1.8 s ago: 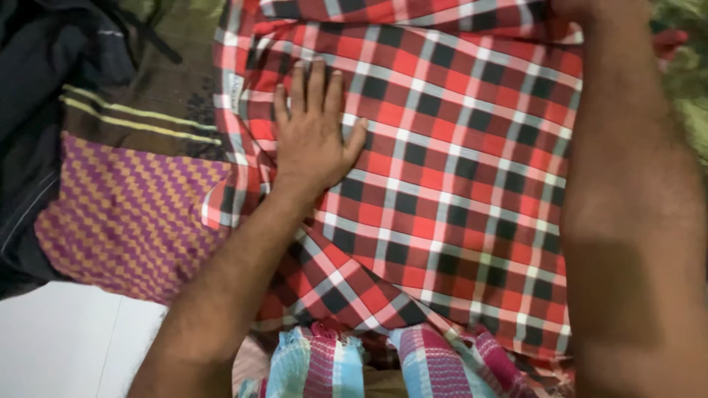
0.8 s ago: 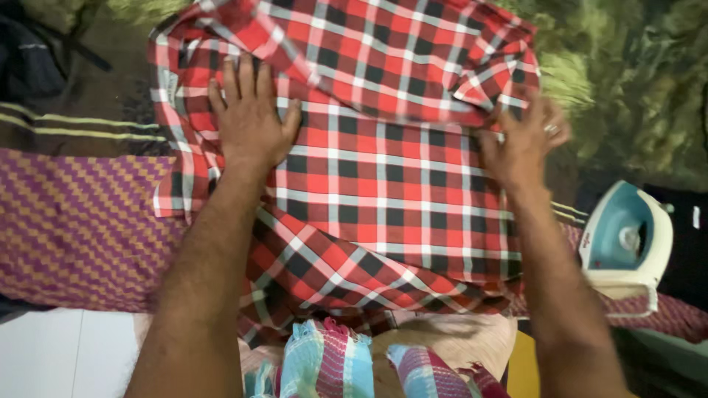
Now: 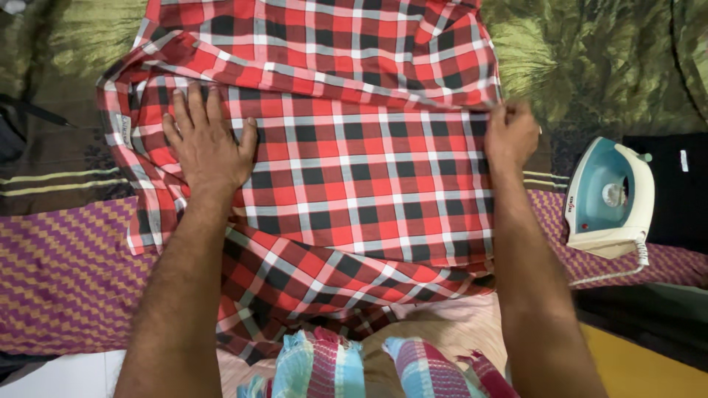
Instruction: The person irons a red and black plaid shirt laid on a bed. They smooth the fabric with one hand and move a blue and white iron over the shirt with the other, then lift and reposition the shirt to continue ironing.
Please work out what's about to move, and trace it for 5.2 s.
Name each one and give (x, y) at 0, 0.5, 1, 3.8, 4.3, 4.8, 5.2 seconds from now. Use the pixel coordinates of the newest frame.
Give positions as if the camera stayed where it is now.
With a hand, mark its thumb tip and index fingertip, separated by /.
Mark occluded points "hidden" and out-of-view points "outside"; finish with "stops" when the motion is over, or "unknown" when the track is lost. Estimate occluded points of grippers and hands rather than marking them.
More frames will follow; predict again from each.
red and black plaid shirt: (326, 144) (334, 148) (321, 154) (363, 151) (370, 154) (357, 158) (333, 153)
left hand: (250, 120)/(209, 89) (250, 124)/(209, 90) (162, 101)/(126, 69) unknown
right hand: (499, 103)/(504, 107) (478, 112)/(491, 117) (484, 112)/(497, 120) (496, 140)/(507, 137) (497, 137)/(511, 136) (486, 137)/(502, 126) (493, 137)/(505, 128)

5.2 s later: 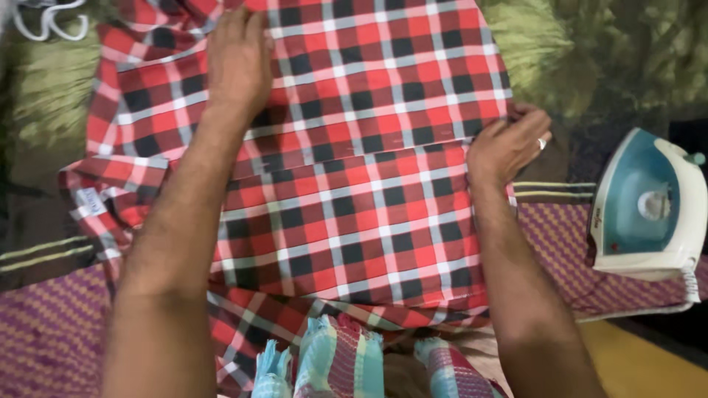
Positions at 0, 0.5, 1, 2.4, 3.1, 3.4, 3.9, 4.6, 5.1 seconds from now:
red and black plaid shirt: (315, 171) (318, 171) (308, 174) (308, 177) (312, 188) (310, 200) (320, 209) (326, 213) (325, 197)
left hand: (272, 40)/(260, 11) (227, 40)/(214, 6) (93, 107)/(79, 112) (90, 174)/(65, 167) (260, 310)/(246, 281) (262, 329)/(258, 301) (273, 327)/(275, 313) (273, 324)/(280, 310) (163, 182)/(128, 185)
right hand: (502, 122)/(514, 110) (503, 121)/(514, 112) (502, 121)/(513, 111) (511, 114)/(519, 105) (521, 104)/(529, 95) (533, 156)/(540, 154) (513, 231)/(526, 238) (520, 243)/(542, 236) (521, 244)/(541, 236)

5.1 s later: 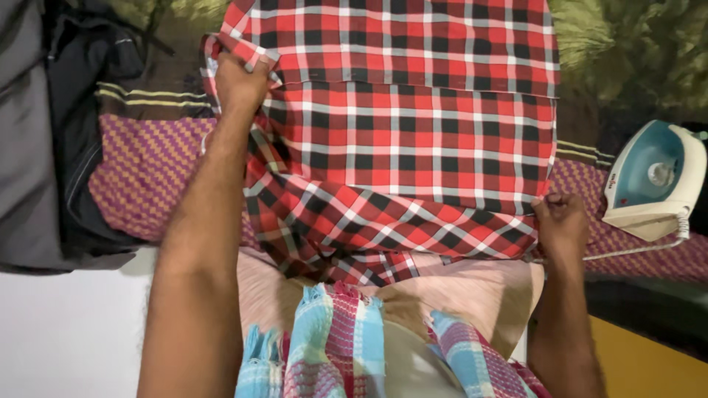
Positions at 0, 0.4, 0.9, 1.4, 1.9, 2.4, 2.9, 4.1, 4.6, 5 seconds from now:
red and black plaid shirt: (393, 111) (387, 103) (359, 94) stops
blue and white iron: (655, 179) (655, 179) (640, 174) (659, 160) (297, 18) (262, 39) (252, 13) outside (255, 7) outside
left hand: (266, 62)/(238, 56) (262, 66)/(247, 47) (286, 89)/(276, 69) (272, 81)/(257, 68) (270, 78)/(259, 67) (267, 75)/(251, 61) (258, 71)/(244, 52) (264, 75)/(245, 48) (261, 74)/(246, 45) (261, 74)/(245, 43)
right hand: (535, 202)/(554, 202) (538, 194)/(559, 192) (662, 144)/(698, 146) (676, 129)/(675, 138) outside (278, 27)/(283, 4) (278, 7)/outside outside outside outside

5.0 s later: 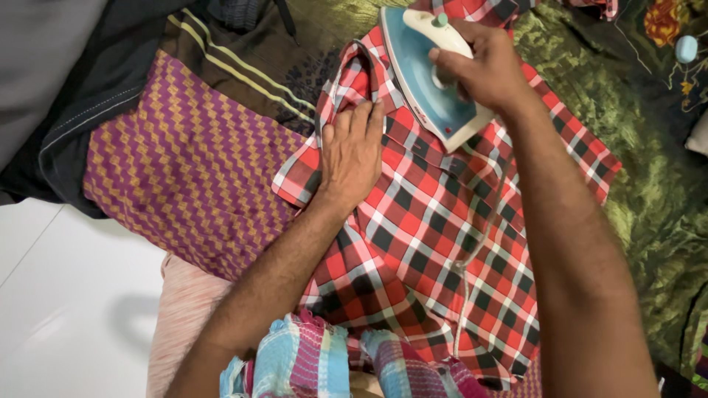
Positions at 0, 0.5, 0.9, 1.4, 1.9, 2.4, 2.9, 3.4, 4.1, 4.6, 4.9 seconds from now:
blue and white iron: (435, 75) (418, 60) (450, 108) (434, 68) (431, 114) (412, 93) (404, 111) (439, 156) (464, 163) (472, 170) (478, 136)
left hand: (373, 136)/(379, 101) (376, 137)/(378, 103) (375, 137)/(374, 103) (374, 137)/(373, 103) (375, 132)/(371, 101) (372, 133)/(371, 106) (355, 134)/(363, 98) (372, 135)/(361, 99) stops
right hand: (434, 58)/(434, 33) (414, 52)/(414, 15) (449, 94)/(456, 60) (434, 38)/(444, 27) (432, 98)/(437, 71) (409, 70)/(418, 36) (406, 79)/(416, 72) (442, 130)/(459, 111) (476, 142)/(499, 124) (478, 144)/(491, 125) (486, 110)/(505, 86)

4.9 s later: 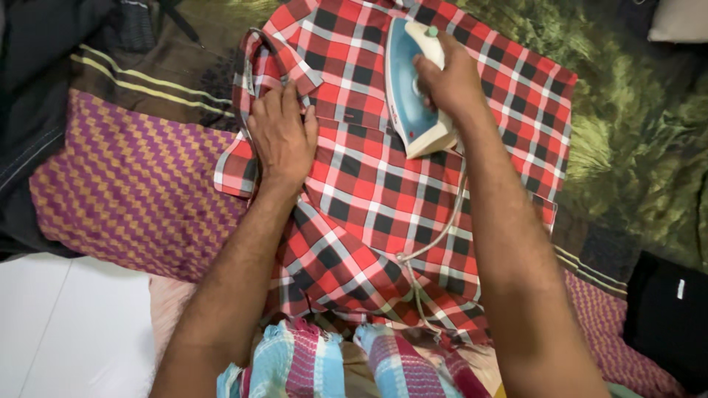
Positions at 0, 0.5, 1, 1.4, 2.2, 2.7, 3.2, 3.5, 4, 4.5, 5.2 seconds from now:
blue and white iron: (418, 88) (438, 134) (432, 117) (439, 104) (438, 78) (447, 56) (458, 94) (468, 127) (473, 73) (470, 86) (480, 107)
left hand: (312, 112)/(290, 81) (315, 111)/(295, 80) (379, 108)/(376, 85) (395, 99)/(385, 61) (397, 100)/(384, 57) (399, 101)/(387, 57) (399, 102)/(386, 58) (399, 101)/(384, 55) (410, 131)/(384, 54) (408, 137)/(382, 52) (406, 139)/(381, 55)
right hand: (417, 60)/(434, 32) (437, 112)/(453, 90) (435, 92)/(455, 68) (443, 79)/(461, 61) (443, 49)/(461, 34) (453, 23)/(473, 2) (464, 66)/(483, 48) (472, 104)/(492, 87) (481, 45)/(500, 27) (473, 63)/(494, 42) (483, 83)/(496, 68)

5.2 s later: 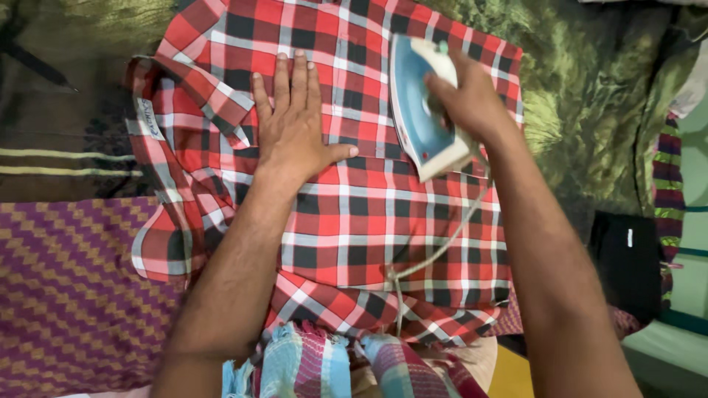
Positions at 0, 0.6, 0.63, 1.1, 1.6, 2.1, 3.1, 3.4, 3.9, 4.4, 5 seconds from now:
blue and white iron: (428, 107) (432, 122) (431, 118) (435, 76) (449, 137) (451, 70) (467, 87) (472, 97) (479, 135) (492, 90) (497, 141)
right hand: (428, 81)/(438, 59) (435, 100)/(454, 74) (434, 94)/(454, 69) (442, 40)/(465, 18) (455, 113)/(473, 93) (463, 40)/(480, 16) (479, 56)/(498, 36) (480, 66)/(483, 58) (489, 114)/(505, 95) (504, 52)/(499, 68) (507, 117)/(520, 102)

